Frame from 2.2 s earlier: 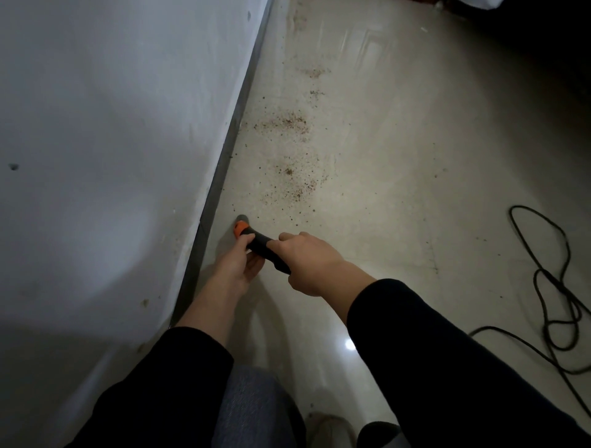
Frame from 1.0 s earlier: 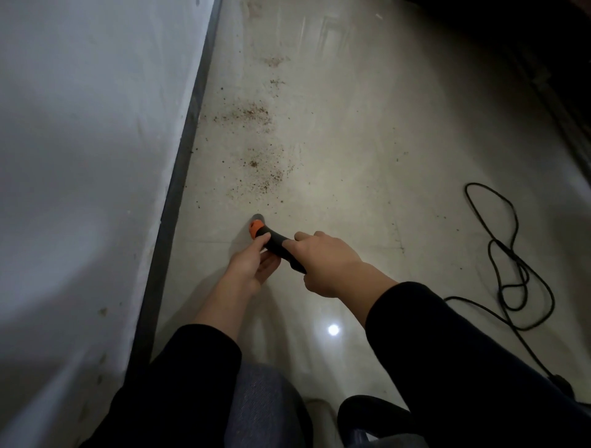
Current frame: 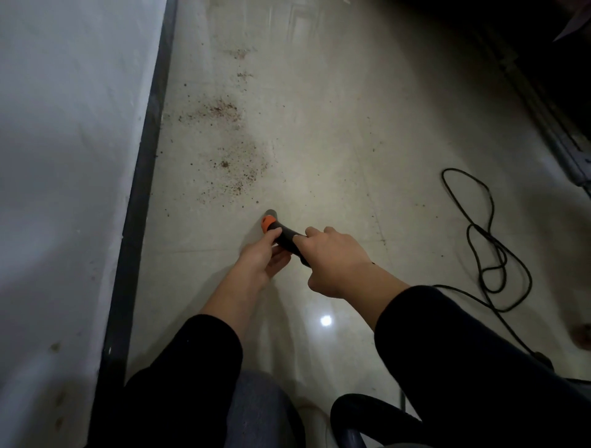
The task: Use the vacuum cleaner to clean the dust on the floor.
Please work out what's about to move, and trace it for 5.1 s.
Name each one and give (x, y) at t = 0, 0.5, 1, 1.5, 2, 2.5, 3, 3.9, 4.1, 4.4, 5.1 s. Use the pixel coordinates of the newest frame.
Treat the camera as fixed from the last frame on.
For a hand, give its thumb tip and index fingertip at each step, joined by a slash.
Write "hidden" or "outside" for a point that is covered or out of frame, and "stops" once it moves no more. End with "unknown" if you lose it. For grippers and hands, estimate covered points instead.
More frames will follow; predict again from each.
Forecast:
black vacuum hose handle with orange collar and grey nozzle: (286, 238) (302, 233) (302, 221) (282, 219) (279, 214) (262, 206) (233, 210) (204, 205) (214, 202) (230, 201) (244, 199)
left hand: (282, 232)/(285, 239) (298, 227)/(302, 235) (296, 217)/(298, 226) (275, 215)/(277, 221) (273, 210)/(273, 217) (256, 202)/(254, 212) (231, 206)/(235, 212) (199, 200)/(204, 211) (209, 198)/(215, 209) (225, 200)/(227, 210) (240, 195)/(241, 205)
right hand: (312, 260)/(301, 244) (324, 256)/(316, 238) (323, 242)/(315, 225) (312, 237)/(297, 220) (310, 229)/(294, 215) (294, 219)/(275, 205) (272, 218)/(248, 211) (239, 215)/(216, 205) (247, 211)/(226, 201) (262, 213)/(240, 201) (273, 215)/(255, 200)

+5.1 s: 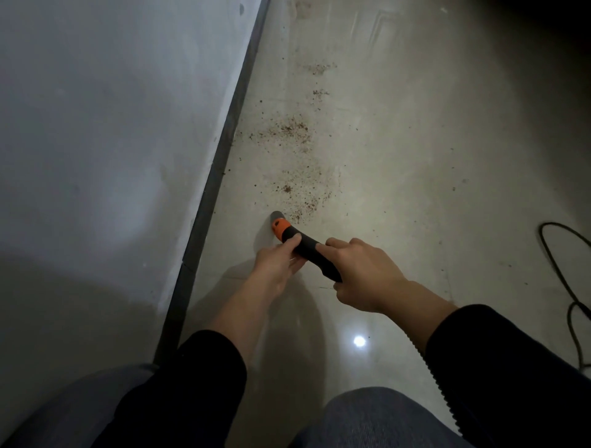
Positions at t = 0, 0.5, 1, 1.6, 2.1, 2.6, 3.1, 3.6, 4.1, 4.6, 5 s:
black vacuum hose handle with orange collar and grey nozzle: (305, 246) (322, 251) (342, 254) (363, 249) (371, 231) (353, 226) (333, 231) (315, 232) (287, 228) (265, 227) (244, 229)
left hand: (301, 239)/(300, 247) (317, 244)/(316, 249) (337, 246)/(337, 253) (358, 240)/(357, 248) (366, 224)/(365, 231) (348, 220)/(349, 225) (331, 223)/(332, 230) (312, 223)/(314, 228) (285, 220)/(284, 222) (261, 215)/(262, 222) (236, 211)/(242, 225)
right hand: (335, 274)/(317, 253) (354, 279)/(337, 261) (372, 281)/(356, 262) (394, 275)/(378, 257) (399, 255)/(385, 235) (382, 247)/(365, 228) (365, 255)/(348, 236) (345, 255)/(328, 235) (315, 247)/(301, 232) (292, 244)/(277, 229) (270, 240)/(253, 229)

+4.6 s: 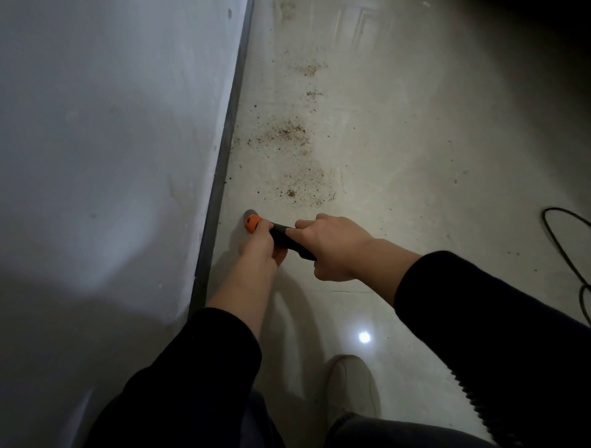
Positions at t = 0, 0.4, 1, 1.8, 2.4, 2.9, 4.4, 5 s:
black vacuum hose handle with orange collar and grey nozzle: (279, 236) (257, 240) (266, 223) (292, 219) (316, 227) (335, 230) (377, 212) (352, 212)
left hand: (273, 224)/(273, 230) (247, 222)/(254, 234) (263, 215)/(266, 222) (288, 212)/(291, 219) (311, 219)/(313, 228) (332, 223)/(333, 232) (373, 206)/(374, 215) (348, 206)/(350, 214)
right hand: (310, 252)/(293, 237) (288, 249)/(269, 239) (296, 240)/(278, 223) (317, 237)/(302, 219) (342, 246)/(329, 232) (362, 252)/(348, 235) (402, 241)/(389, 210) (379, 239)/(364, 212)

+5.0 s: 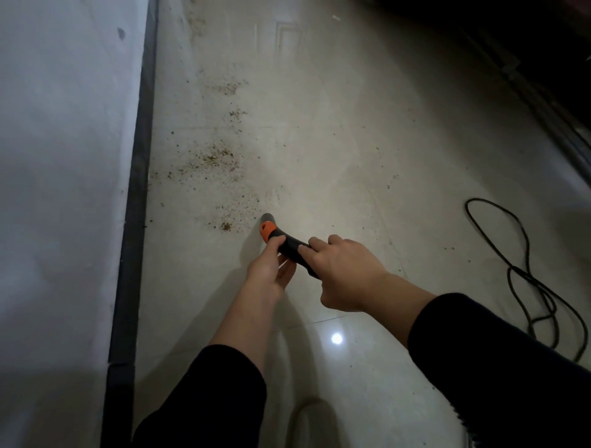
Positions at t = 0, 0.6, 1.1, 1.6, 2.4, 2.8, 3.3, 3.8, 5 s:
black vacuum hose handle with orange collar and grey nozzle: (289, 247) (264, 261) (244, 264) (233, 258) (270, 245) (289, 236) (305, 222) (319, 203) (271, 217)
left hand: (285, 238)/(290, 245) (260, 247)/(265, 253) (239, 250)/(245, 254) (228, 246)/(233, 255) (265, 235)/(268, 243) (283, 228)/(284, 237) (298, 214)/(298, 224) (311, 199)/(310, 208) (267, 211)/(266, 216)
right hand: (320, 275)/(301, 246) (296, 290)/(278, 265) (274, 292)/(257, 267) (266, 283)/(244, 257) (301, 272)/(283, 245) (321, 262)/(302, 236) (335, 243)/(321, 226) (352, 222)/(339, 212) (308, 229)/(290, 219)

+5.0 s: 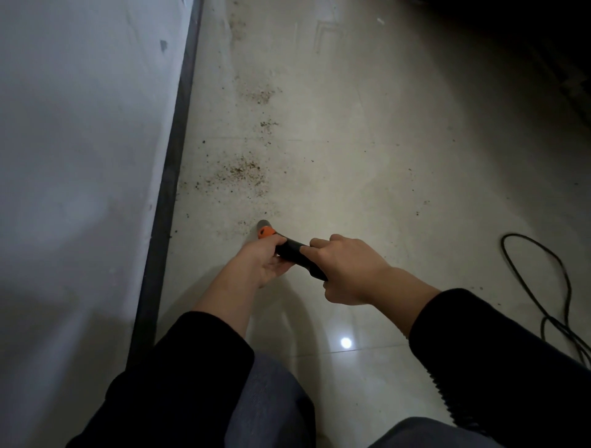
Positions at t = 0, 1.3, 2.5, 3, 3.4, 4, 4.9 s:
black vacuum hose handle with orange collar and grey nozzle: (290, 250) (265, 250) (307, 227) (279, 235) (256, 239) (218, 272) (202, 242)
left hand: (287, 242)/(285, 246) (261, 244)/(258, 247) (301, 220)/(297, 227) (273, 230)/(268, 235) (252, 233)/(248, 237) (215, 269)/(219, 269) (198, 238)/(204, 240)
right hand: (325, 271)/(309, 257) (295, 275)/(276, 250) (332, 253)/(317, 226) (308, 259)/(289, 235) (284, 263)/(264, 238) (258, 286)/(226, 266) (235, 257)/(211, 235)

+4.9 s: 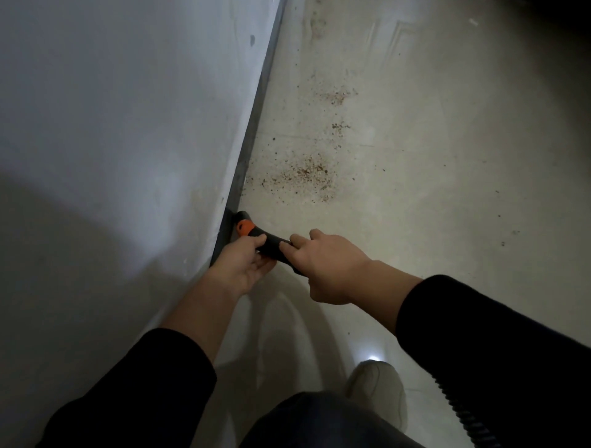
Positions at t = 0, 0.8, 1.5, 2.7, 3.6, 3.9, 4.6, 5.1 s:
black vacuum hose handle with orange collar and grey nozzle: (272, 246) (285, 242) (308, 249) (318, 239) (366, 235) (383, 241) (395, 215) (410, 198)
left hand: (267, 240)/(270, 242) (281, 236)/(281, 239) (304, 244)/(302, 248) (312, 232)/(309, 236) (360, 227)/(353, 231) (377, 232)/(368, 236) (387, 207)/(379, 215) (402, 193)/(392, 198)
right hand: (307, 268)/(283, 240) (319, 268)/(296, 231) (346, 275)/(318, 238) (349, 260)/(332, 244) (400, 257)/(384, 244) (417, 265)/(400, 248) (430, 241)/(413, 222) (447, 220)/(429, 202)

